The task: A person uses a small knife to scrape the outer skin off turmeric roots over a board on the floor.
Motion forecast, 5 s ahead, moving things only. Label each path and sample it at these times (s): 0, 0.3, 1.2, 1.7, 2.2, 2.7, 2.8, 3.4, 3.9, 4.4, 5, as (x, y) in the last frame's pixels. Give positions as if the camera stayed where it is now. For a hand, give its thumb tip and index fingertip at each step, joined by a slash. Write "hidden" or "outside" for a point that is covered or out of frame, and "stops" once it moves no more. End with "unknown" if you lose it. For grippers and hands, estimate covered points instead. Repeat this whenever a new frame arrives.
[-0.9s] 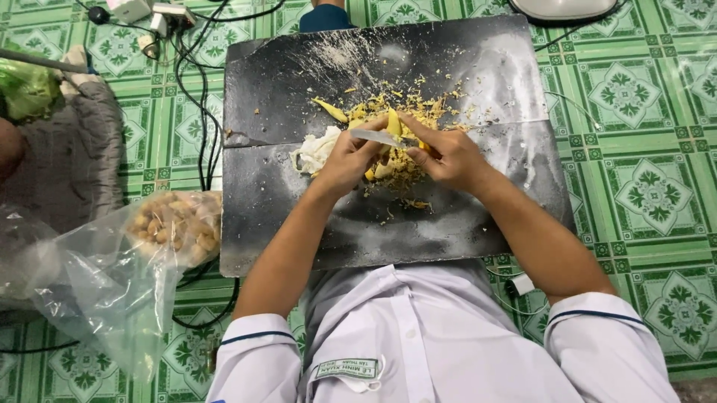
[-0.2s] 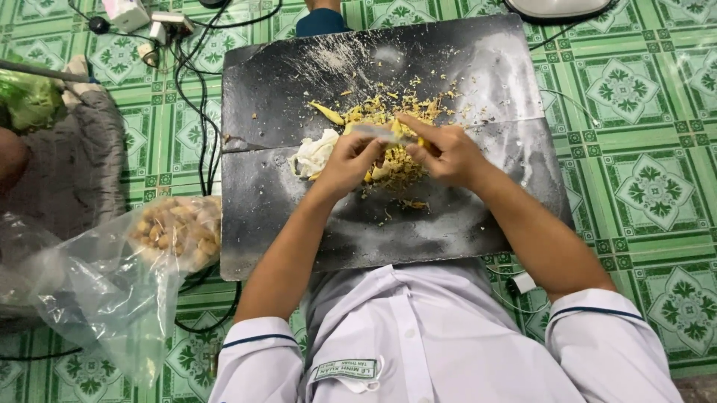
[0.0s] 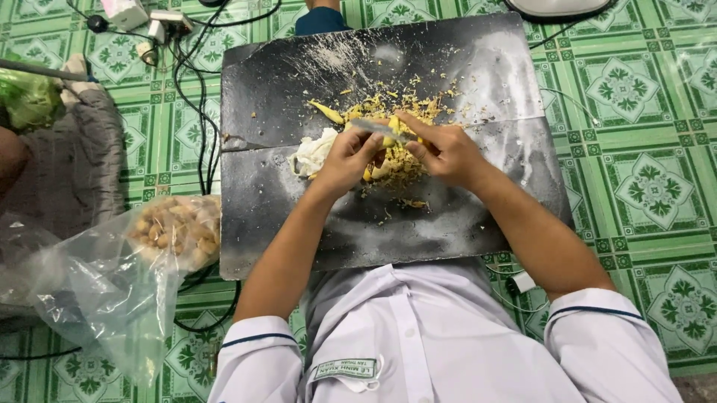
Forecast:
left hand: (379, 133)/(392, 135) (377, 133)/(391, 132) (374, 133)/(389, 125) (370, 134)/(387, 122) (374, 132)/(389, 119) (379, 133)/(392, 115) (379, 132)/(392, 115) (377, 122)/(386, 119) (376, 122)/(393, 119) (373, 121)/(387, 118) (368, 124)/(385, 132)

